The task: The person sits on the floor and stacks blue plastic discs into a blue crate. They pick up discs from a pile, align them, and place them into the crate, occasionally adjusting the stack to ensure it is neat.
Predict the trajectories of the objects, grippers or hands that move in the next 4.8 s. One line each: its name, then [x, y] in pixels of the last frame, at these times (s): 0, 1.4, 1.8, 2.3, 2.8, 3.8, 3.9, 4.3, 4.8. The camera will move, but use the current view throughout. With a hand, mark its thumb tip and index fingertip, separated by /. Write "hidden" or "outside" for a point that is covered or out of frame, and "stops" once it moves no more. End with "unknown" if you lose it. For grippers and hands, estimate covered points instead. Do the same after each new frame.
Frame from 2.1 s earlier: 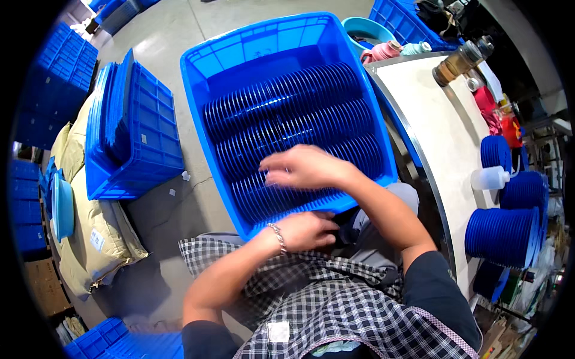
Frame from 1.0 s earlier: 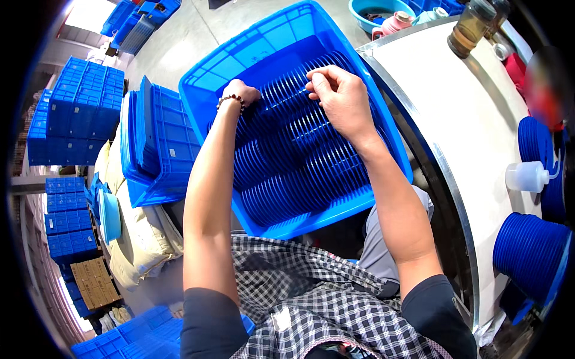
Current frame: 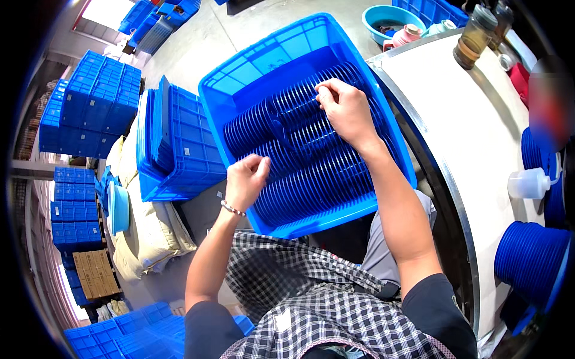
blue plastic reel disc: [277, 124] [249, 101] [289, 110] [336, 79] [395, 54] [292, 103] [267, 120] [230, 149] [224, 127]
blue plastic reel disc: hidden hidden hidden hidden hidden [161, 109] [154, 134] [164, 146] [158, 154]
left hand: [268, 159]/[266, 166] [238, 94]/[237, 103] [311, 159]/[309, 147] [252, 150]/[234, 149] [241, 147]/[228, 143] [136, 138]/[136, 132] [138, 166]/[140, 156] [163, 167]/[162, 159] [158, 170]/[160, 165]
right hand: [320, 88]/[318, 91] [309, 101]/[309, 104] [295, 106]/[302, 97] [352, 68]/[356, 60] [422, 57]/[417, 57] [304, 103]/[305, 94] [277, 120]/[280, 113] [235, 157]/[238, 147] [225, 135]/[230, 123]

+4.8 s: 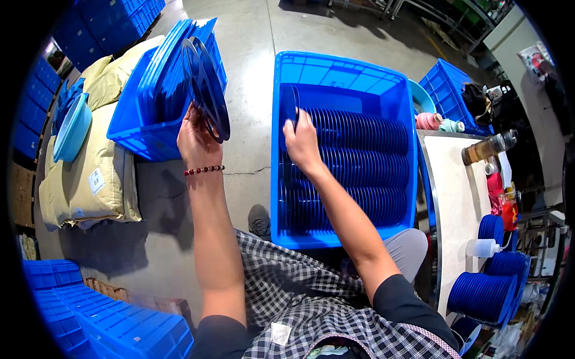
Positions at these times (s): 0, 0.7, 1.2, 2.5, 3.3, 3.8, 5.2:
blue plastic reel disc: [289, 111] [287, 135] [285, 126] [279, 134] [287, 115] [283, 132] hidden
blue plastic reel disc: [207, 90] [208, 87] [207, 89] [213, 96] [218, 93] [213, 93] [442, 117]
left hand: [190, 107]/[199, 103] [192, 106]/[203, 107] [194, 107]/[201, 100] [203, 110]/[209, 108] [210, 108]/[217, 106] [202, 103]/[209, 102] [290, 115]/[293, 109]
right hand: [289, 119]/[295, 111] [279, 106]/[286, 95] [274, 81]/[282, 91] [273, 168]/[281, 154] [279, 125]/[286, 125] [280, 103]/[280, 103] [462, 131]/[452, 126]

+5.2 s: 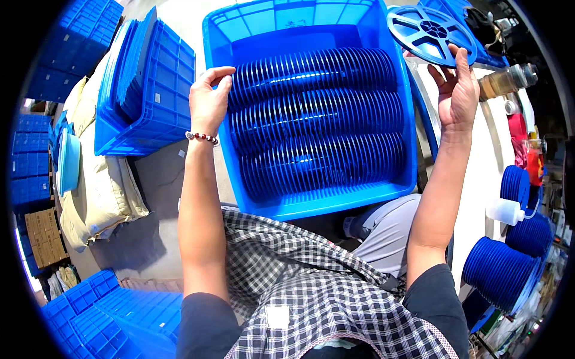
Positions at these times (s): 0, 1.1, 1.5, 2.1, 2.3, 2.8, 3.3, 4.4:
blue plastic reel disc: [431, 34] [375, 40] [340, 61] [352, 58] [359, 56] [327, 49] [207, 48] [205, 57]
left hand: [229, 77]/[232, 69] [289, 87]/[293, 80] [289, 77]/[299, 77] [291, 76]/[301, 75] [288, 65]/[297, 61] [233, 51]/[247, 40] [182, 64]/[189, 58] [177, 66]/[182, 60]
right hand: [465, 53]/[450, 46] [421, 40]/[396, 42] [387, 39]/[358, 59] [384, 38]/[366, 57] [396, 36]/[374, 54] [423, 18]/[373, 20] [306, 80]/[308, 77] [306, 82]/[313, 80]

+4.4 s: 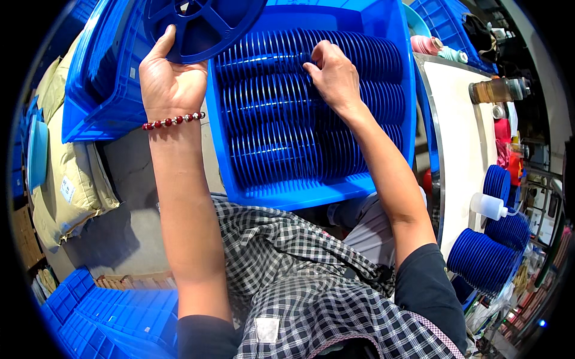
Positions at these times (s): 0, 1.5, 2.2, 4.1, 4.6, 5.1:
blue plastic reel disc: [201, 20] [199, 25] [203, 22] [188, 18] [166, 28] [168, 26]
blue plastic reel disc: hidden [304, 54] [306, 37] [421, 61] [386, 36] [366, 48]
left hand: [167, 27]/[172, 23] [166, 29]/[166, 31] [167, 27]/[168, 27] [156, 43]/[166, 33] [136, 60]/[147, 47] [131, 54]/[148, 43]
right hand: [308, 62]/[316, 61] [306, 51]/[315, 52] [315, 20]/[318, 20] [451, 48]/[446, 60] [416, 23]/[418, 39] [385, 34]/[390, 51]

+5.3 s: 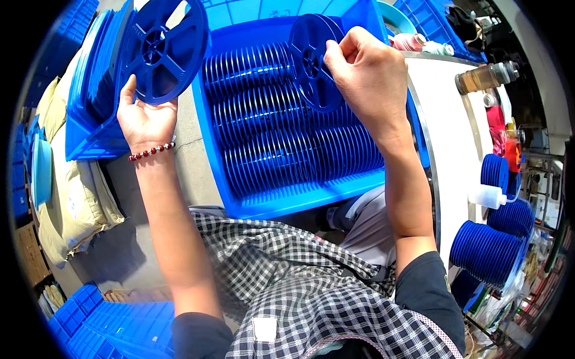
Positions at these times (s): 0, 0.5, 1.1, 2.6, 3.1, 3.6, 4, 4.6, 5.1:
blue plastic reel disc: [163, 48] [160, 52] [162, 56] [163, 54] [251, 43] [403, 43] [383, 42] [370, 39] [371, 43]
left hand: [131, 76]/[145, 64] [132, 78]/[142, 69] [132, 78]/[141, 71] [134, 74]/[143, 67] [191, 46]/[202, 38] [245, 53]/[245, 46] [276, 65]/[269, 62] [276, 66]/[256, 58] [266, 56]/[257, 52]
right hand: [332, 45]/[341, 59] [347, 41]/[353, 49] [359, 45]/[366, 53] [290, 31]/[305, 40] [341, 34]/[330, 36] [427, 57]/[422, 53] [415, 52]/[400, 50] [410, 45]/[383, 46] [406, 43]/[379, 47]

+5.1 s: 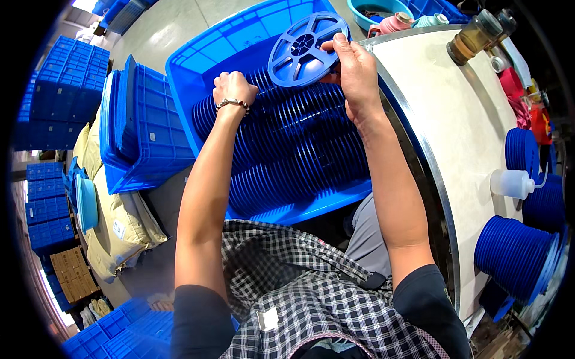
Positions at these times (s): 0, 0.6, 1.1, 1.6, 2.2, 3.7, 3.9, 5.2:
blue plastic reel disc: [307, 50] [295, 57] [274, 91] [286, 87] [272, 89] hidden hidden hidden
blue plastic reel disc: hidden [199, 58] [164, 107] [157, 115] [160, 112] [176, 102] [211, 78] [366, 8]
left hand: [245, 87]/[239, 85] [170, 59]/[172, 65] [143, 132]/[147, 131] [137, 140]/[140, 136] [140, 134]/[143, 134] [150, 127]/[155, 127] [182, 111]/[195, 107] [255, 113]/[249, 115]
right hand: [340, 34]/[321, 49] [313, 44]/[309, 63] [290, 70]/[297, 85] [307, 61]/[308, 78] [278, 65]/[289, 73] [262, 56]/[276, 58] [261, 64]/[265, 53] [402, 30]/[399, 27]

